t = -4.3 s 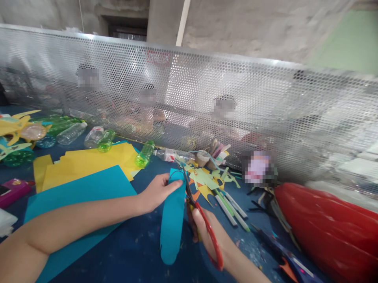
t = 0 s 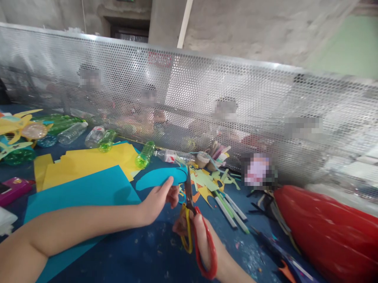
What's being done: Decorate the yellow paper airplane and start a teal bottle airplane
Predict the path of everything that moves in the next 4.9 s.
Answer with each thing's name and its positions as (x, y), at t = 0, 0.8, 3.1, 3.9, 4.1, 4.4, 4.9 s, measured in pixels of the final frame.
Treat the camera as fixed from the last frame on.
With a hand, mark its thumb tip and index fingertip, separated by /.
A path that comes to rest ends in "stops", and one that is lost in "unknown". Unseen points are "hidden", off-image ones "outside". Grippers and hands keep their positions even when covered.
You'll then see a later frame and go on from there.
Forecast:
teal rounded paper strip: (161, 178) (162, 181) (164, 165) (167, 169) stops
left hand: (174, 176)/(177, 195) (176, 179)/(179, 199) (168, 167)/(165, 176) (173, 170)/(168, 180) (174, 171)/(170, 180) stops
right hand: (194, 210)/(181, 228) (194, 210)/(185, 231) (187, 208)/(194, 228) (190, 209)/(187, 231) (190, 208)/(187, 230) (190, 206)/(189, 231) (190, 207)/(195, 230)

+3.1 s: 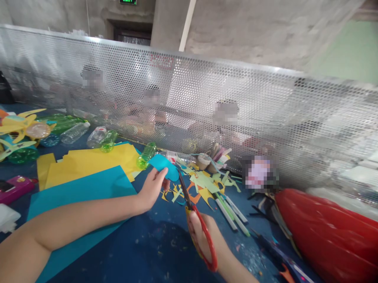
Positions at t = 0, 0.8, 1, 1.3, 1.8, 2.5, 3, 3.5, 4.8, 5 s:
teal rounded paper strip: (165, 166) (168, 169) (172, 169) (172, 169) (170, 171) (171, 171) (184, 192) (186, 218) (183, 214) (185, 214)
red and yellow handled scissors: (194, 215) (195, 216) (195, 216) (196, 216) (196, 215) (204, 207) (210, 203) (233, 199) (202, 213) (202, 213)
left hand: (169, 168)/(166, 177) (174, 171)/(169, 181) (175, 172)/(171, 181) (175, 172)/(171, 182) (175, 172)/(173, 180) (177, 172)/(174, 182) (185, 186)/(187, 180) (164, 158)/(183, 186) (187, 183)/(182, 193) (189, 183)/(183, 193)

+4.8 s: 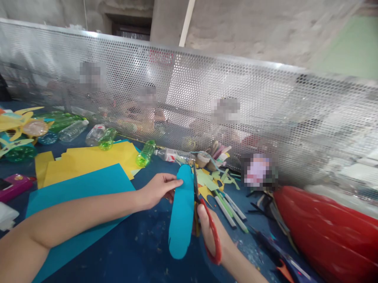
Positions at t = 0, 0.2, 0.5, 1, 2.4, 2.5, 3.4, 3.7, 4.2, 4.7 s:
right hand: (196, 200)/(187, 214) (194, 200)/(186, 212) (195, 200)/(188, 215) (195, 200)/(191, 215) (194, 201)/(193, 222) (193, 202)/(194, 222) (194, 202)/(190, 220) stops

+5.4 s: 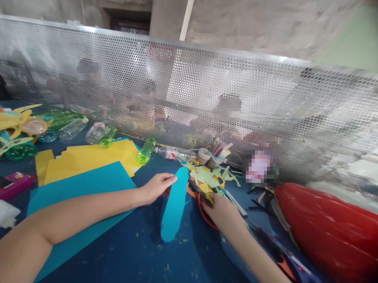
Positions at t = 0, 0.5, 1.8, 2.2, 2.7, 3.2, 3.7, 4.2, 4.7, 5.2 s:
teal rounded paper strip: (175, 204) (176, 201) (187, 199) (189, 198) (191, 197) (191, 197) (190, 196) (187, 186) stops
red and yellow handled scissors: (203, 203) (214, 200) stops
left hand: (181, 177)/(180, 184) (180, 181)/(180, 188) (186, 205)/(189, 203) (187, 210)/(186, 206) (186, 205)/(183, 205) (187, 205)/(183, 205) (186, 206)/(181, 207) (185, 198)/(183, 197) stops
right hand: (205, 199)/(210, 203) (180, 212)/(177, 212) (192, 195)/(193, 199) (195, 193)/(197, 198) (197, 193)/(200, 198) (197, 192)/(200, 197) (197, 193)/(201, 197) (183, 202)/(186, 203) (182, 202)/(188, 210) (183, 202)/(189, 210)

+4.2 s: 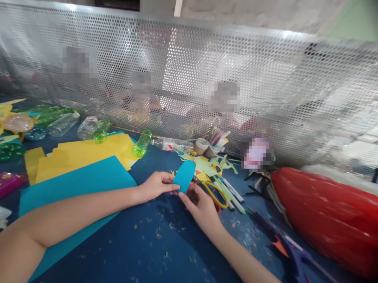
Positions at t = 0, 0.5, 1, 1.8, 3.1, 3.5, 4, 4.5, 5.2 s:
right hand: (180, 192)/(183, 193) (179, 193)/(186, 200) (180, 193)/(186, 200) (181, 192)/(187, 199) (183, 189)/(185, 195) (182, 190)/(185, 196) (181, 191)/(185, 197) (183, 189)/(185, 195) (187, 186)/(187, 193)

